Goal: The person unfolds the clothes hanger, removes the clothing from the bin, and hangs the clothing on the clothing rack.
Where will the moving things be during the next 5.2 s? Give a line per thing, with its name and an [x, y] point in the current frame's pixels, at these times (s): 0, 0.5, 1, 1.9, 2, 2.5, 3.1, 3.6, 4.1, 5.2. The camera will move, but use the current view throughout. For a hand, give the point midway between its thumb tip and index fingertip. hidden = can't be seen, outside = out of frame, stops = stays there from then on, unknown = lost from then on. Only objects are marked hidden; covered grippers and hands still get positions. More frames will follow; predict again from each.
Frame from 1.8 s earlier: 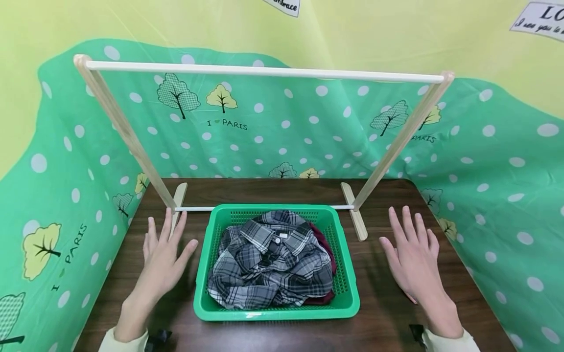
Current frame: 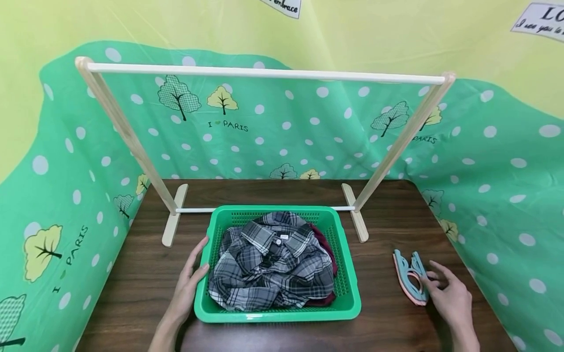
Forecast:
light blue folding hanger: [411, 278] [411, 278] [411, 278] [395, 258] [393, 252] [366, 242] [329, 229] [297, 228] [286, 230] [279, 236]
left hand: [214, 250] [214, 250] [214, 250] [216, 250] [216, 249] [216, 237] [249, 219] [280, 215] [284, 218] [264, 211]
right hand: [438, 271] [439, 272] [432, 268] [417, 253] [414, 249] [387, 235] [350, 220] [318, 218] [308, 217] [320, 221]

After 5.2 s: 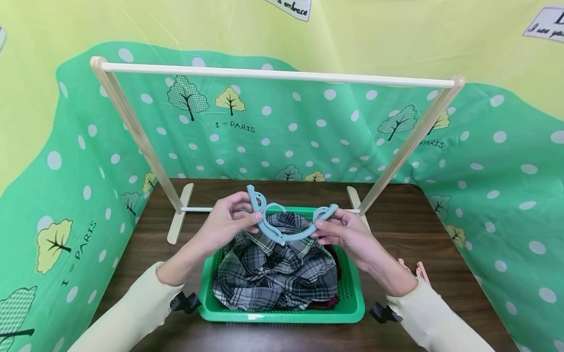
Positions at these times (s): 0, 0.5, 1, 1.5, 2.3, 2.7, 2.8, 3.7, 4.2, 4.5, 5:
light blue folding hanger: [284, 237] [284, 230] [284, 230] [285, 227] [284, 216] [284, 218] [286, 220] [288, 218] [285, 216] [290, 220] [288, 224]
left hand: [269, 212] [263, 211] [255, 207] [263, 226] [269, 237] [270, 235] [270, 235] [272, 234] [271, 234] [273, 237] [272, 239]
right hand: [325, 223] [331, 225] [331, 226] [333, 224] [330, 227] [326, 234] [327, 231] [336, 225] [341, 212] [327, 209] [321, 214]

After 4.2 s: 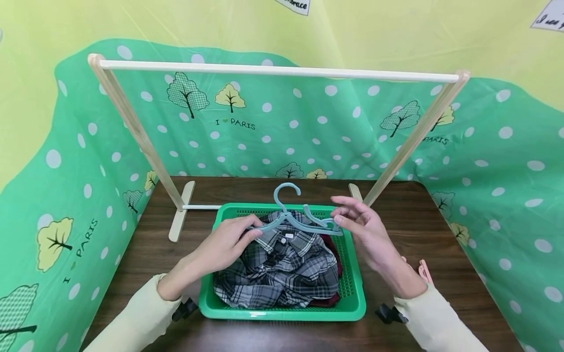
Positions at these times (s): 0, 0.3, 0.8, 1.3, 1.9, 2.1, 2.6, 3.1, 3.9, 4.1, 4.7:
right hand: [341, 210] [328, 207] [322, 212] [322, 216] [357, 205] [367, 203] [376, 204] [365, 212] [329, 215] [322, 220] [322, 223]

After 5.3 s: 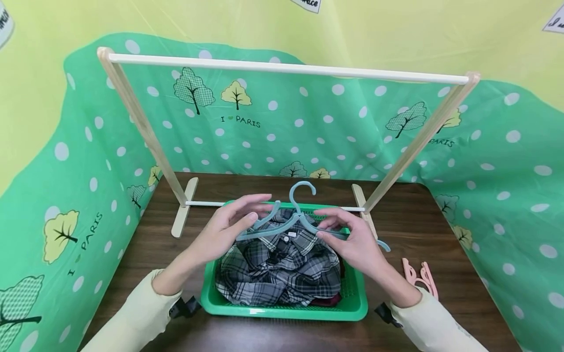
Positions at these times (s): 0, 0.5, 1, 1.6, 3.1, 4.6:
light blue folding hanger: [299, 215] [299, 224] [311, 221] [329, 215] [345, 205] [348, 208]
left hand: [272, 207] [274, 207] [248, 198] [235, 209] [264, 223] [263, 233]
right hand: [325, 224] [324, 231] [337, 228] [354, 222] [366, 216] [368, 220]

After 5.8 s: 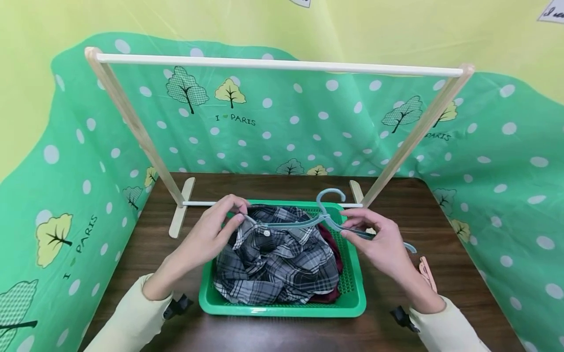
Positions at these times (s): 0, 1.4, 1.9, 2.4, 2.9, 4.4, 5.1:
light blue folding hanger: [324, 216] [293, 217] [293, 219] [293, 221] [290, 223] [273, 205] [272, 205]
left hand: [251, 217] [286, 222] [287, 231] [292, 229] [288, 230] [272, 214] [271, 216]
right hand: [351, 223] [320, 226] [321, 228] [319, 231] [322, 229] [317, 225] [307, 240]

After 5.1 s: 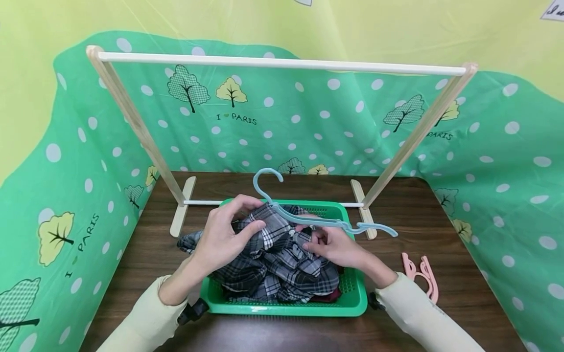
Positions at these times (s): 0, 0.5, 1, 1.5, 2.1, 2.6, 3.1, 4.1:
light blue folding hanger: [273, 204] [270, 204] [264, 202] [260, 202] [259, 203] [260, 205] [267, 207] [275, 210]
left hand: [273, 215] [270, 215] [263, 212] [259, 213] [259, 214] [261, 215] [267, 215] [276, 219]
right hand: [308, 239] [316, 241] [346, 242] [363, 233] [379, 222] [378, 234] [359, 236] [322, 259]

